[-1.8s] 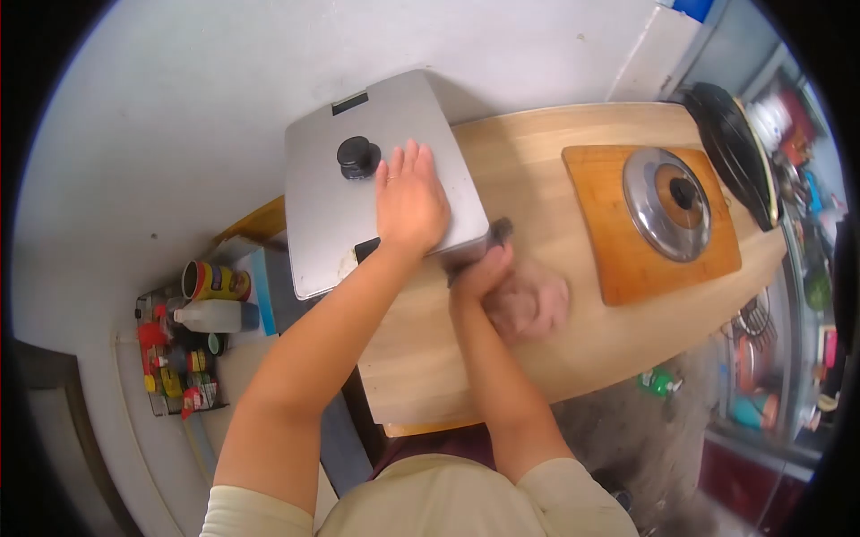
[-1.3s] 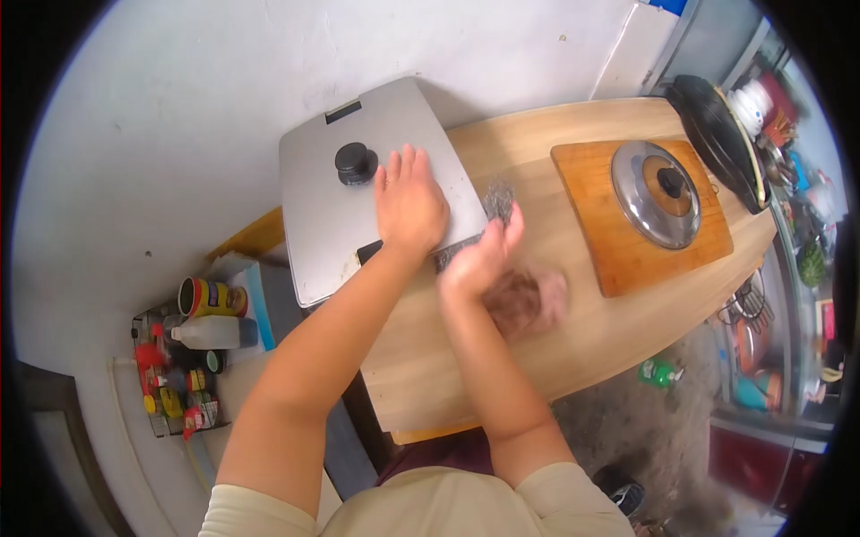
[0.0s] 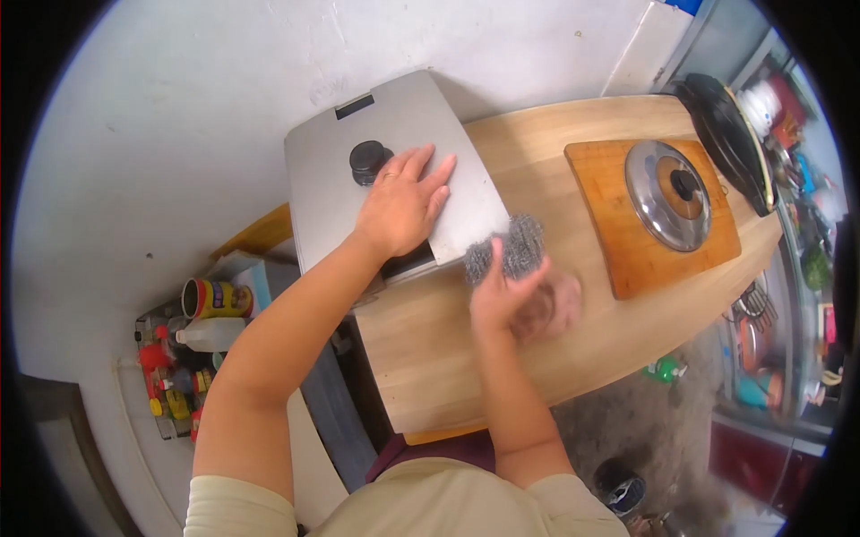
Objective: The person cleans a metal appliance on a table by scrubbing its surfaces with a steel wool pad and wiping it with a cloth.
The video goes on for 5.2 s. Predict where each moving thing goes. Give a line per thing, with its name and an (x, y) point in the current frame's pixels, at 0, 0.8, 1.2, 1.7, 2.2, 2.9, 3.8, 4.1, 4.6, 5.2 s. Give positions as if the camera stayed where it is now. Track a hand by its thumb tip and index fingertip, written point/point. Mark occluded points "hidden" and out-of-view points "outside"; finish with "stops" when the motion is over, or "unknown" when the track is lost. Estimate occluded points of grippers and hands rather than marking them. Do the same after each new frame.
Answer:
gray steel wool pad: (505, 250) (472, 270) (480, 252) (456, 207) (469, 221) (397, 297) (314, 299) (332, 285) (348, 297) (299, 353)
left hand: (441, 189)/(451, 158) (443, 191)/(450, 158) (413, 187)/(428, 153) (405, 188)/(427, 158) (401, 182)/(428, 151) (353, 206)/(379, 191) (326, 227)/(344, 213) stops
right hand: (478, 246)/(524, 241) (446, 261)/(513, 249) (455, 246)/(513, 225) (436, 214)/(485, 177) (441, 232)/(484, 195) (378, 303)/(421, 271) (327, 321)/(322, 291) (345, 305)/(339, 282) (361, 305)/(352, 291) (313, 363)/(303, 343)

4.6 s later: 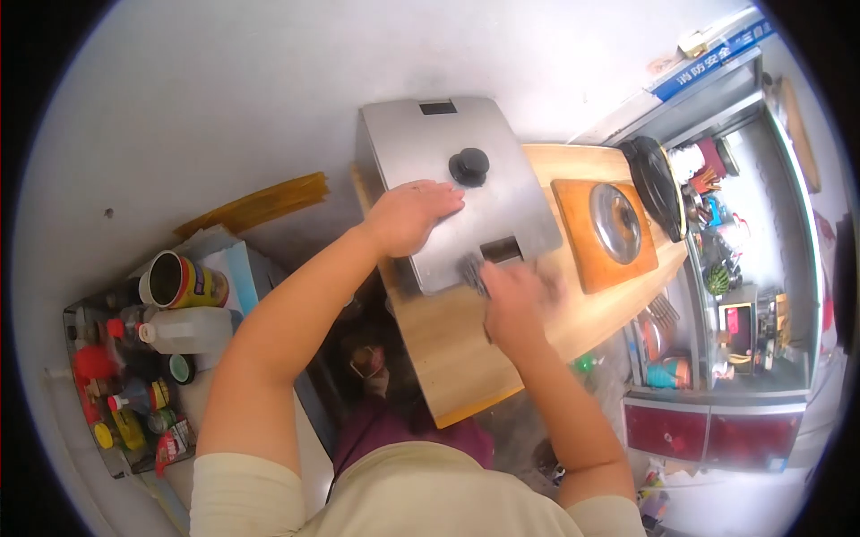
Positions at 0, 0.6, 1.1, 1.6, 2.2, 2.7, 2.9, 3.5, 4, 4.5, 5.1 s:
gray steel wool pad: (474, 275) (399, 336) (458, 277) (441, 301) (478, 278) (534, 253) (534, 254) (553, 242) (514, 285) (534, 253) (513, 278)
left hand: (439, 208)/(456, 201) (431, 211)/(457, 203) (423, 211)/(454, 200) (439, 218)/(461, 202) (448, 221)/(470, 203) (448, 222)/(458, 209) (447, 220)/(455, 211) (458, 225)/(465, 228) (501, 242)/(506, 239) (521, 266)/(540, 240) (525, 263)/(541, 237)
right hand: (488, 282)/(484, 269) (418, 343)/(410, 323) (465, 272)/(461, 252) (435, 310)/(450, 297) (473, 282)/(487, 275) (534, 257)/(546, 253) (537, 258)/(546, 253) (556, 250)/(550, 242) (512, 293)/(520, 284) (531, 256)/(534, 252) (520, 278)/(527, 269)

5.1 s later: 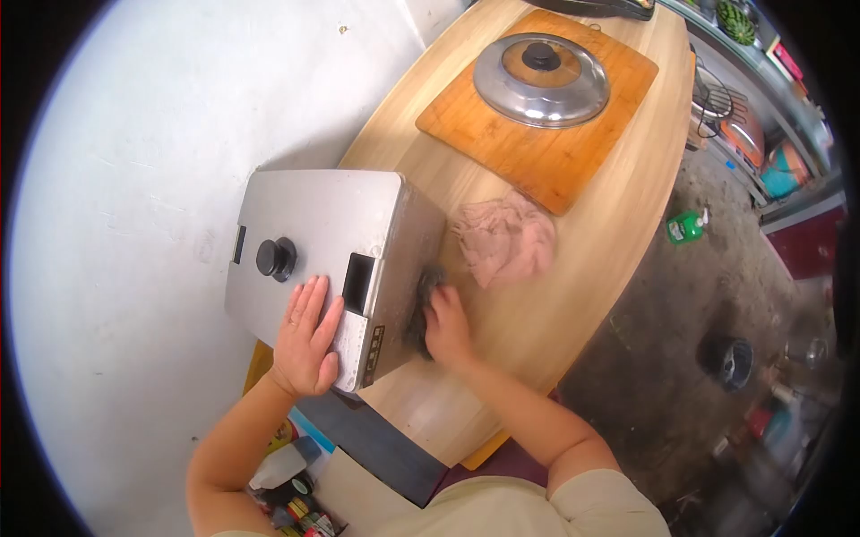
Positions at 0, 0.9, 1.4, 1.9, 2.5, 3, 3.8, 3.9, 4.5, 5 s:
gray steel wool pad: (425, 303) (409, 240) (387, 323) (386, 250) (406, 195) (401, 289) (379, 362) (399, 345) (384, 383) (400, 360)
left hand: (332, 351)/(338, 297) (331, 356)/(335, 303) (329, 354)/(333, 299) (330, 355)/(334, 300) (328, 357)/(332, 301) (328, 355)/(333, 301) (332, 355)/(335, 306) (330, 355)/(334, 305) (239, 301)/(222, 277) (235, 276)/(246, 288)
right hand: (438, 291)/(435, 276) (395, 328)/(392, 312) (397, 335)/(383, 315) (405, 272)/(385, 235) (419, 212)/(408, 174) (409, 288)/(405, 258) (382, 378)/(393, 346) (401, 363)/(418, 333) (381, 385)/(400, 357) (373, 380)/(403, 346)

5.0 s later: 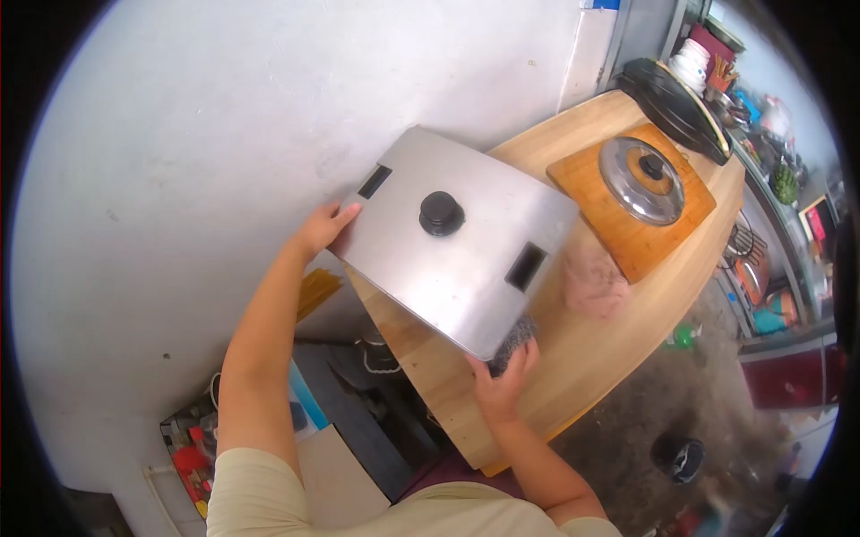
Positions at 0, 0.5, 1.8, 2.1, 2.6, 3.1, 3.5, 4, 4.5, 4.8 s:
stainless steel fryer with black-knobbed lid: (451, 239) (466, 236) (470, 190) stops
gray steel wool pad: (509, 344) (588, 287) (584, 175) (512, 245) (517, 234) (552, 226) (504, 261) (552, 225) (569, 198) (504, 253)
left hand: (358, 203)/(350, 222) (372, 270)/(367, 280) (498, 248)/(510, 206) (508, 233)/(510, 202) (508, 225)/(511, 198) unknown
right hand: (470, 357)/(519, 332) (556, 312)/(578, 274) (576, 185)/(585, 173) (495, 259)/(507, 237) (525, 234)/(534, 215) (546, 233)/(558, 217) (511, 264)/(522, 240) (544, 233)/(557, 215) (546, 222)/(555, 199) (490, 268)/(498, 246)

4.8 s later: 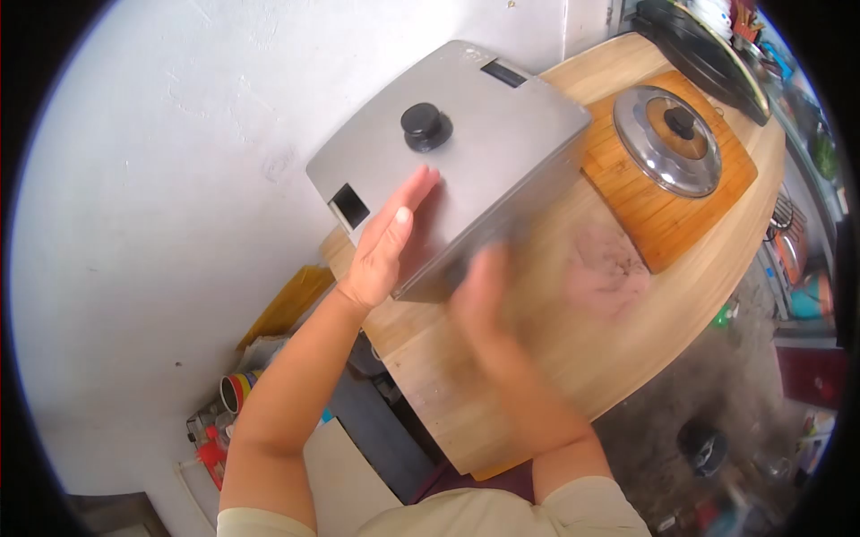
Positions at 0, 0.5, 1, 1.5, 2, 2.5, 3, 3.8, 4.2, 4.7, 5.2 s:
gray steel wool pad: (484, 247) (500, 248) (469, 283) (541, 233) (489, 286) (509, 271) (394, 360) (349, 291) (322, 303) (329, 258) (416, 361)
left hand: (405, 205)/(422, 169) (396, 204)/(421, 167) (413, 214)/(431, 176) (415, 215)/(432, 177) (378, 229)/(386, 189) (394, 392)/(382, 366) (366, 377)/(373, 355) (382, 380)/(389, 359) (386, 380)/(392, 359) (382, 378)/(388, 358) (396, 421)/(402, 401)
right hand: (468, 266)/(475, 238) (478, 255)/(499, 231) (477, 296)/(489, 256) (528, 260)/(531, 250) (486, 312)/(486, 301) (501, 301)/(501, 280) (399, 385)/(392, 364) (359, 319)/(344, 300) (341, 318)/(322, 309) (343, 271)/(329, 264) (430, 374)/(412, 368)

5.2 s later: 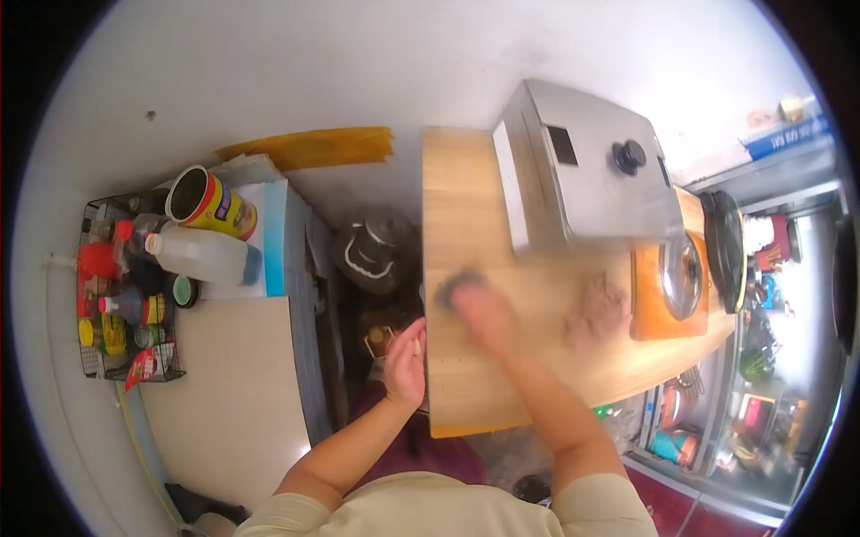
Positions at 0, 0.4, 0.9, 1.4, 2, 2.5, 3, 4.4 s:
gray steel wool pad: (461, 290) (534, 391) (521, 372) (539, 231) (518, 110) (520, 121) (553, 160) (516, 188)
left hand: (408, 339)/(419, 320) (514, 456)/(528, 439) (531, 394)/(519, 359) (547, 250)/(532, 215) (517, 123)/(508, 110) (530, 143)/(528, 130) (543, 168)/(542, 154) (515, 201)/(514, 212)
right hand: (466, 309)/(453, 295) (538, 408)/(529, 398) (521, 392)/(520, 369) (599, 209)/(598, 179) (598, 208)/(593, 175) stops

